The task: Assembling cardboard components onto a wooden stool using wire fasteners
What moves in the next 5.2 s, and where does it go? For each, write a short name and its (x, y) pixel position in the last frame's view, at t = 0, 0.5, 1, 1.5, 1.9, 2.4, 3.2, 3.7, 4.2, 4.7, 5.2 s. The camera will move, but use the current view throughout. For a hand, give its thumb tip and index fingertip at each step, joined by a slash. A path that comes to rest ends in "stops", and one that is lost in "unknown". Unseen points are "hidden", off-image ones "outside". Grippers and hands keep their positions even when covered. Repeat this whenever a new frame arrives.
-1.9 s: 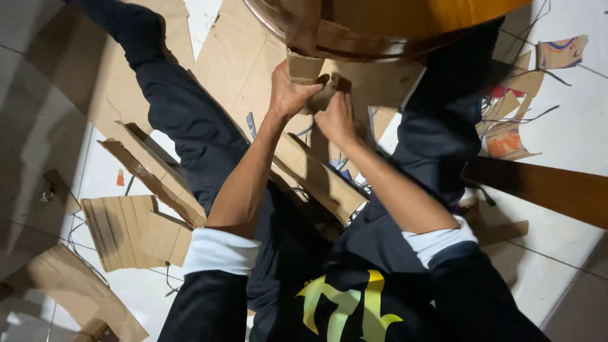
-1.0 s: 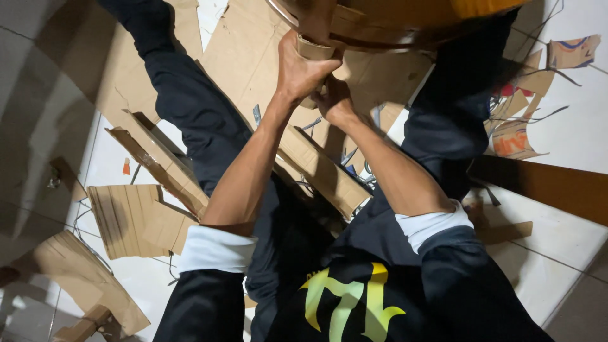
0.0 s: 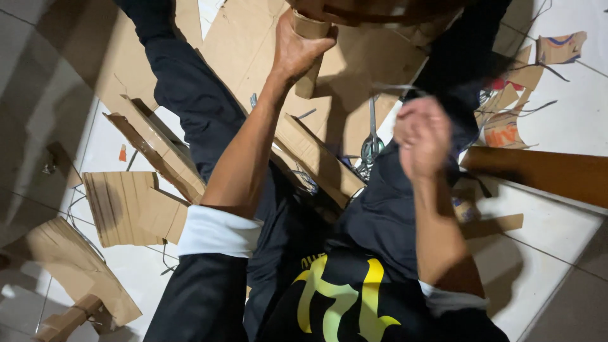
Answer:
cardboard sleeve around stool leg: (310, 48) (309, 51) (311, 67) stops
folded cardboard strip: (319, 160) (319, 160) (319, 141) (328, 127) (346, 133) stops
tangled bundle of grey ties: (492, 101) (492, 101) (492, 101) (492, 101) (479, 121) (475, 105) (515, 196) (309, 132) (308, 129) (307, 147) (307, 142)
single grey tie strand: hidden hidden hidden hidden hidden hidden hidden hidden (261, 125) (204, 93) (312, 144)
loose grey tie strand: (399, 89) (386, 188) hidden hidden hidden hidden hidden hidden hidden hidden hidden
left hand: (334, 36)/(317, 27) (335, 34)/(313, 37) (307, 188)/(302, 179) (315, 192)/(314, 191) (299, 162)/(292, 153) (308, 166)/(303, 155) (292, 152)/(285, 142) (294, 144)/(290, 134) (246, 122)/(247, 114) (195, 120)/(190, 112) (307, 150)/(306, 143)
right hand: (407, 119)/(405, 116) (440, 97)/(421, 85) (343, 137)/(344, 134) (351, 139)/(357, 118) (465, 141)/(488, 136) (469, 115)/(450, 115) (598, 145)/(579, 138) (332, 147)/(330, 138) (393, 119)/(391, 116) (343, 179)/(348, 175) (323, 135)/(313, 133)

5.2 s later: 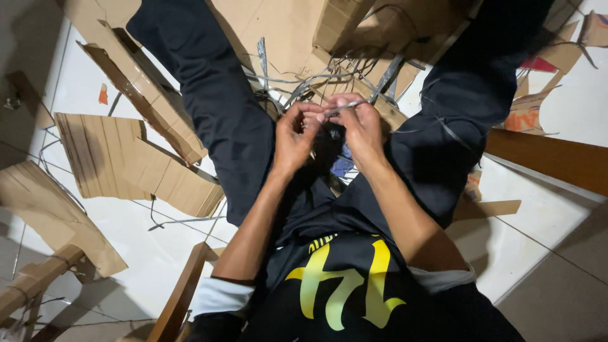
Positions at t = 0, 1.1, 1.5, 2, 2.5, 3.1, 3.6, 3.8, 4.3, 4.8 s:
cardboard sleeve around stool leg: (342, 25) outside outside outside outside outside outside outside outside outside
tangled bundle of grey ties: (313, 90) (313, 90) (313, 90) (313, 90) (326, 150) (318, 134) stops
single grey tie strand: (328, 111) (390, 19) outside (382, 30) (382, 43) (380, 39) (386, 21) (381, 15) (387, 11) (393, 9)
right hand: (341, 102)/(330, 98) (375, 12)/outside (375, 3)/outside (337, 60)/(349, 52) (317, 153)/(314, 150) (356, 88)/(360, 75) (313, 23)/outside (318, 6)/outside outside (331, 26)/outside

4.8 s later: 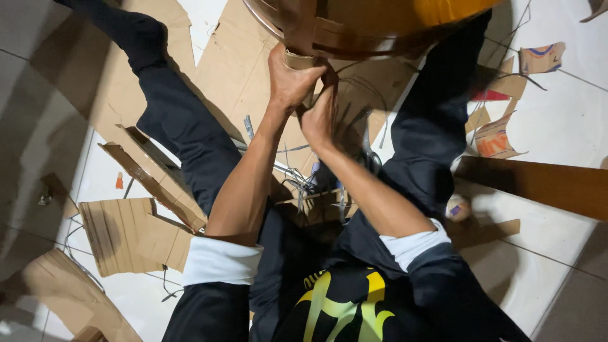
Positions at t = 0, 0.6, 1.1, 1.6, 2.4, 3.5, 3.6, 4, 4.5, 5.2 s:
cardboard sleeve around stool leg: (302, 71) (300, 71) (302, 76) (295, 71) (298, 70) (297, 87) (295, 85) (302, 74) (303, 64) (306, 59)
left hand: (322, 65)/(312, 58) (321, 69)/(306, 62) (319, 51)/(298, 59) (312, 63)/(297, 49) (318, 67)/(300, 47) (314, 95)/(295, 78) (315, 93)/(296, 74) (323, 54)/(298, 32) (320, 61)/(297, 35) (327, 66)/(301, 32)
right hand: (299, 98)/(326, 69) (310, 69)/(334, 47) (305, 88)/(326, 71) (313, 55)/(330, 43) (309, 74)/(318, 67) (308, 74)/(308, 69) (309, 75)/(309, 71) (318, 86)/(315, 82) (334, 85)/(345, 77) (287, 61)/(316, 36)

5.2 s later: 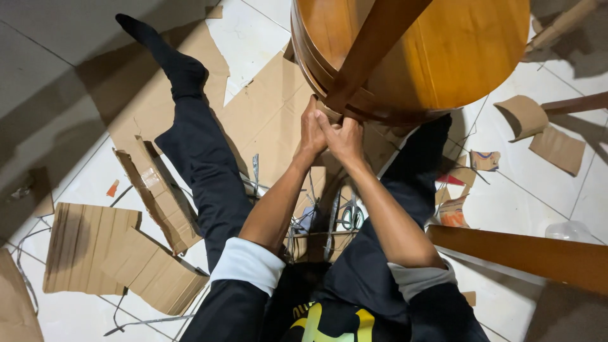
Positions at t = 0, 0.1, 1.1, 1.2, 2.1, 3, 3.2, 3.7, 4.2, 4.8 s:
cardboard sleeve around stool leg: (328, 116) (329, 117) (330, 117) (330, 118) (329, 119) (328, 118) (329, 118) (324, 128) (320, 134) (325, 133)
single grey tie strand: hidden hidden hidden hidden hidden hidden hidden (312, 130) (316, 115) (318, 111)
left hand: (341, 126)/(326, 98) (341, 125)/(327, 99) (336, 125)/(325, 103) (335, 124)/(325, 103) (336, 124)/(325, 103) (336, 124)/(325, 103) (336, 124)/(324, 102) (318, 133)/(316, 104) (333, 89)/(334, 91) (330, 87)/(331, 90)
right hand: (318, 112)/(339, 102) (318, 112)/(340, 103) (319, 117)/(337, 113) (319, 116)/(338, 110) (317, 115)/(336, 111) (317, 113)/(335, 111) (317, 115)/(335, 113) (318, 116)/(335, 109) (318, 112)/(326, 125) (319, 111)/(326, 122)

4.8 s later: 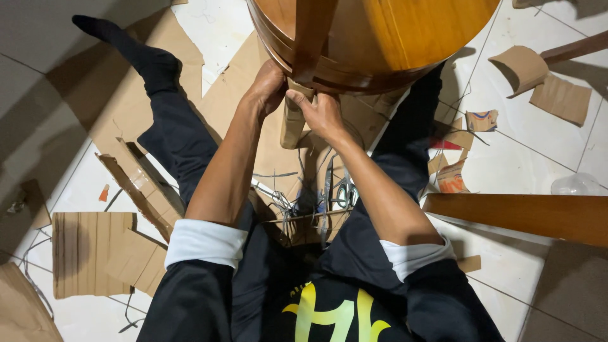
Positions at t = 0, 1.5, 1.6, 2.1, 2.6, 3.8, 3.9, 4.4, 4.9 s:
single grey tie strand: (290, 91) (287, 101) (289, 103) (302, 105) (300, 117) (296, 123) (294, 119) (298, 109) (302, 105)
left hand: (298, 63)/(300, 66) (278, 95)/(278, 93) (281, 99)/(283, 98) (288, 106)/(289, 108) (296, 120)/(297, 121) (292, 135)/(293, 133) (286, 132)/(289, 133) (292, 132)/(293, 137) (296, 104)/(301, 104)
right hand: (289, 91)/(302, 102) (293, 94)/(309, 88) (292, 93)/(308, 93) (330, 107)/(328, 103) (302, 118)/(300, 113) (296, 109)/(297, 109) (297, 110)/(298, 109) (304, 114)/(300, 108) (305, 106)/(306, 106)

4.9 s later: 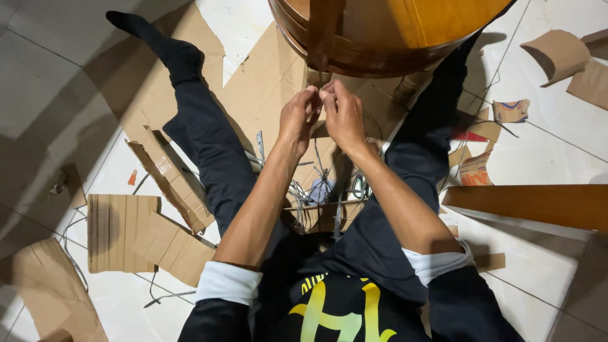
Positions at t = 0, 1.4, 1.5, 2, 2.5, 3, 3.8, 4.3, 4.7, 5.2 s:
single grey tie strand: (319, 92) (319, 87) (319, 84) (318, 82) (326, 86) (331, 83) (327, 82) (324, 91) (326, 96) (328, 95)
left hand: (313, 91)/(318, 91) (284, 97)/(292, 111) (282, 88)/(294, 101) (273, 64)/(276, 76) (322, 85)/(315, 82) (318, 86)/(315, 89) (315, 84)/(315, 87) (320, 85)/(320, 86) (323, 89)/(321, 87) (326, 90)/(320, 89)
right hand: (322, 93)/(323, 92) (352, 90)/(354, 86) (355, 91)/(351, 92) (342, 95)/(345, 82) (340, 95)/(344, 76) (353, 94)/(352, 101) (338, 84)/(336, 95) (328, 95)/(324, 97) (323, 104)/(319, 107) (333, 95)/(331, 91)

